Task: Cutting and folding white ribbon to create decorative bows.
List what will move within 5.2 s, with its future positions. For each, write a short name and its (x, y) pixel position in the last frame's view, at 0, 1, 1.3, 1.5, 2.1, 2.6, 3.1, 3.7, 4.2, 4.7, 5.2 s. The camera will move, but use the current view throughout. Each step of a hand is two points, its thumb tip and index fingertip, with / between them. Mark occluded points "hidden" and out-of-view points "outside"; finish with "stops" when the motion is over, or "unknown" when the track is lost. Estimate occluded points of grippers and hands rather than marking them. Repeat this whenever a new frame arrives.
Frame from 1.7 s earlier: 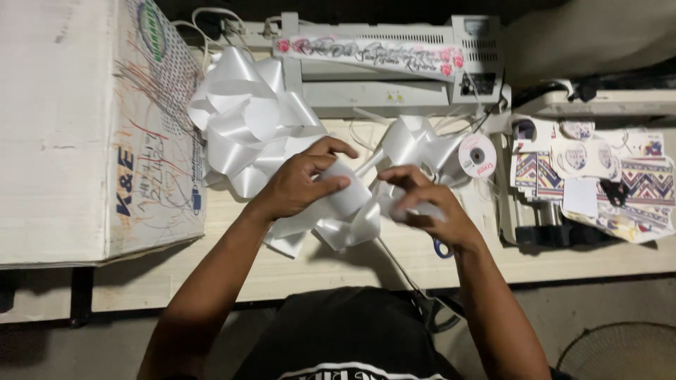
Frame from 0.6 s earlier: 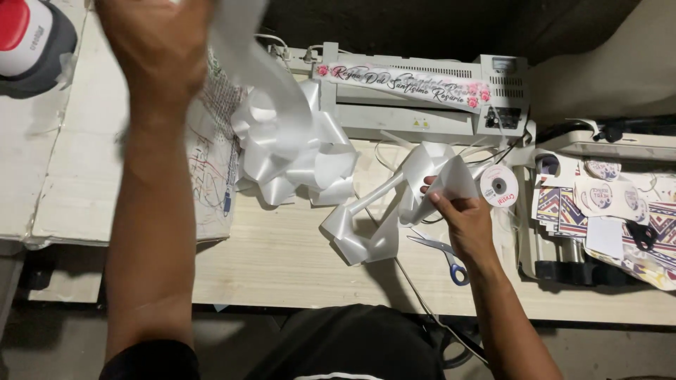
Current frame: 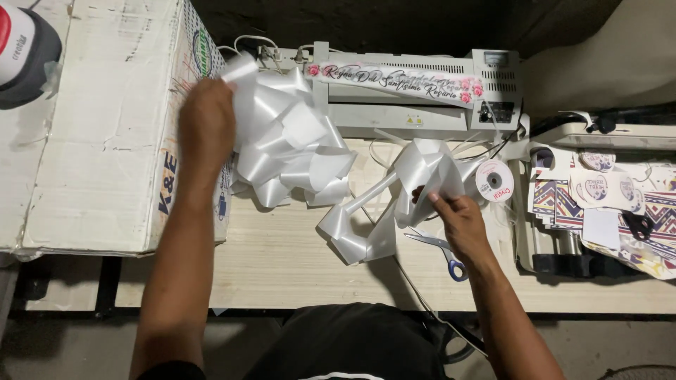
long white satin ribbon: (412, 188) (405, 184) (416, 203) (418, 192) (405, 185) (406, 186) (402, 179) (435, 172) (489, 186) (489, 211) (439, 183)
left hand: (230, 87)/(232, 101) (369, 185)/(376, 180) (390, 205)/(411, 190) (413, 216)/(428, 180) (406, 185)/(407, 167) (406, 180)/(407, 169) (403, 176)/(407, 179) (329, 165)/(342, 165) (417, 208)/(433, 159) (437, 203)/(445, 190) (405, 146)/(410, 137)
right hand: (431, 196)/(422, 194) (462, 147)/(480, 113) (486, 130)/(494, 122) (465, 149)/(471, 143) (435, 181)/(429, 177) (417, 205)/(411, 188) (425, 201)/(422, 188) (577, 134)/(566, 118) outside/(663, 149) outside (593, 169)/(585, 172)

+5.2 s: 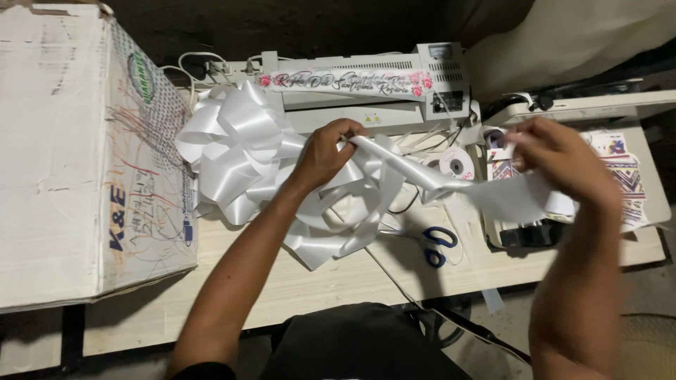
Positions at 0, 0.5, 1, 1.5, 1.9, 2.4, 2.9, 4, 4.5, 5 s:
long white satin ribbon: (396, 174) (364, 193) (367, 185) (399, 174) (406, 165) (358, 211) (371, 183) (376, 203) (369, 198) (368, 195)
left hand: (358, 143)/(361, 134) (369, 168)/(366, 170) (363, 158)/(367, 156) (352, 202)/(347, 204) (333, 197)/(325, 181) (371, 187)/(382, 151) (306, 218)/(308, 195) (389, 229)/(388, 223) (363, 182)/(359, 174) (371, 177)/(358, 144)
right hand: (529, 142)/(524, 146) (385, 166)/(387, 155) (393, 168)/(383, 162) (488, 83)/(470, 79) (569, 32)/(560, 33) (392, 220)/(376, 198) (478, 133)/(473, 125) (397, 171)/(390, 161) (414, 224)/(417, 200) unknown

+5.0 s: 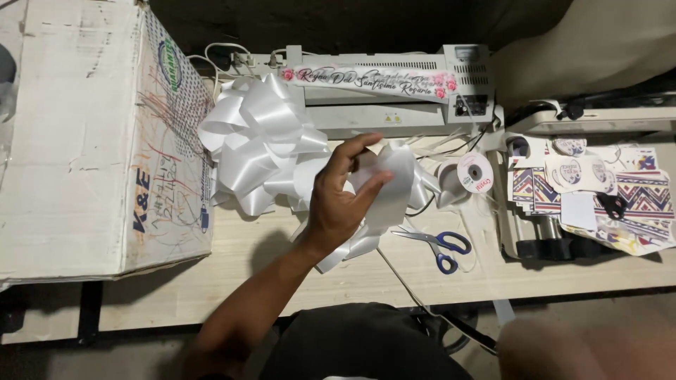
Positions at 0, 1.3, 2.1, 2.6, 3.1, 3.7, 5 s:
long white satin ribbon: (386, 195) (390, 192) (399, 188) (384, 189) (383, 188) (378, 191) (367, 177)
left hand: (389, 177)/(379, 142) (385, 184)/(379, 180) (389, 166)/(380, 176) (376, 159)/(365, 173) (376, 172)/(373, 178) (374, 163)/(375, 164) (150, 100)/(160, 109)

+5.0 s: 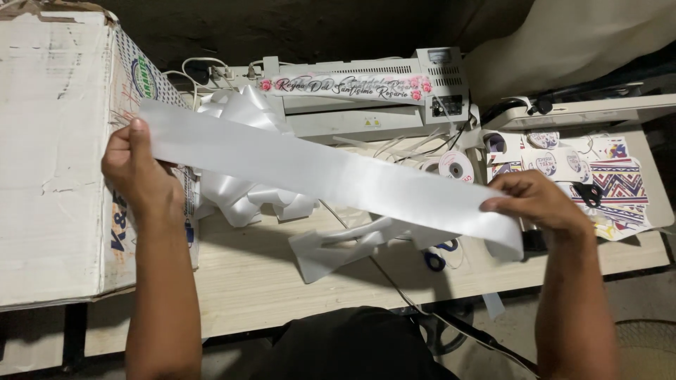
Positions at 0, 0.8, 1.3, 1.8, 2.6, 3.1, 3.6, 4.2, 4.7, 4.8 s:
long white satin ribbon: (354, 185) (353, 192) (379, 232) (365, 210) (360, 210) (357, 212) (360, 220) (352, 232) (358, 229) (359, 230)
left hand: (137, 121)/(147, 129) (201, 145)/(203, 140) (378, 206)/(374, 215) (307, 189)/(299, 203) (297, 188)/(285, 202) (295, 191)/(285, 205) (321, 212)/(322, 201) (368, 214)/(365, 215) (354, 203)/(342, 206) (354, 205)/(342, 208)
right hand: (488, 205)/(486, 207) (490, 188)/(487, 197) (393, 215)/(390, 212) (434, 198)/(434, 196) (433, 198)/(429, 190) (431, 197)/(428, 194) (410, 201)/(407, 200) (381, 200)/(380, 181) (443, 273)/(446, 259) (444, 266)/(445, 250)

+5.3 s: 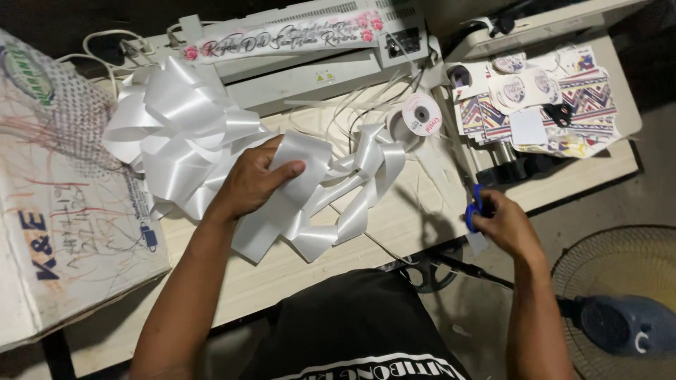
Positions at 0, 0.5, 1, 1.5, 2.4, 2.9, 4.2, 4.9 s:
blue-handled scissors: (472, 203) (368, 244) (364, 237) (367, 237) (361, 235) stops
long white satin ribbon: (312, 190) (319, 188) (318, 195) (318, 196) (320, 201) (317, 202) (321, 212) (319, 219)
left hand: (304, 166)/(303, 162) (312, 186)/(318, 179) (314, 196)/(320, 192) (319, 198)/(330, 184) (322, 203)/(333, 190) (320, 199)/(332, 180) (329, 207)/(328, 204) (335, 217)/(347, 207)
right hand: (463, 219)/(474, 201) (373, 289)/(360, 260) (363, 278)/(360, 253) (363, 278)/(368, 256) (362, 279)/(364, 258) (363, 267)/(371, 260) (359, 263)/(367, 256) (361, 275)/(363, 256)

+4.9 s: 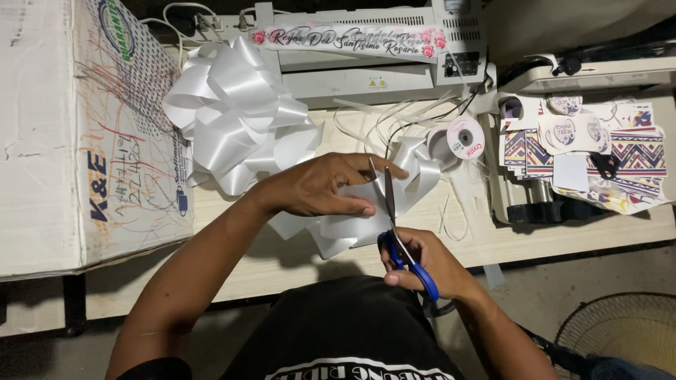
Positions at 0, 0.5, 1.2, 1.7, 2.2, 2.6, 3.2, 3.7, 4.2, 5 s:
blue-handled scissors: (398, 236) (396, 239) (392, 239) (438, 190) (451, 199) (425, 233) stops
long white satin ribbon: (357, 216) (355, 217) (355, 222) (382, 207) (381, 204) (381, 208) (399, 185) (362, 196) (360, 191) (370, 192)
white satin ribbon strip: hidden hidden hidden (315, 206) (314, 205) (324, 202) (354, 172) (185, 42) (196, 46) (43, 11)
left hand: (375, 218)/(386, 210) (374, 219)/(387, 207) (370, 227)/(379, 219) (348, 194)/(355, 192) (346, 195)/(351, 194) (353, 184)/(365, 150) (339, 191)/(332, 180) (186, 15)/(168, 14) (190, 52)/(176, 56) (104, 58)/(110, 46)
right hand: (385, 280)/(388, 262) (384, 278)/(391, 267) (382, 275)/(387, 265) (423, 219)/(443, 196) (440, 218)/(455, 207) (392, 194)/(386, 175) (442, 141)/(443, 133) (381, 157)/(379, 142) (384, 165)/(382, 153) (407, 144)/(395, 146)

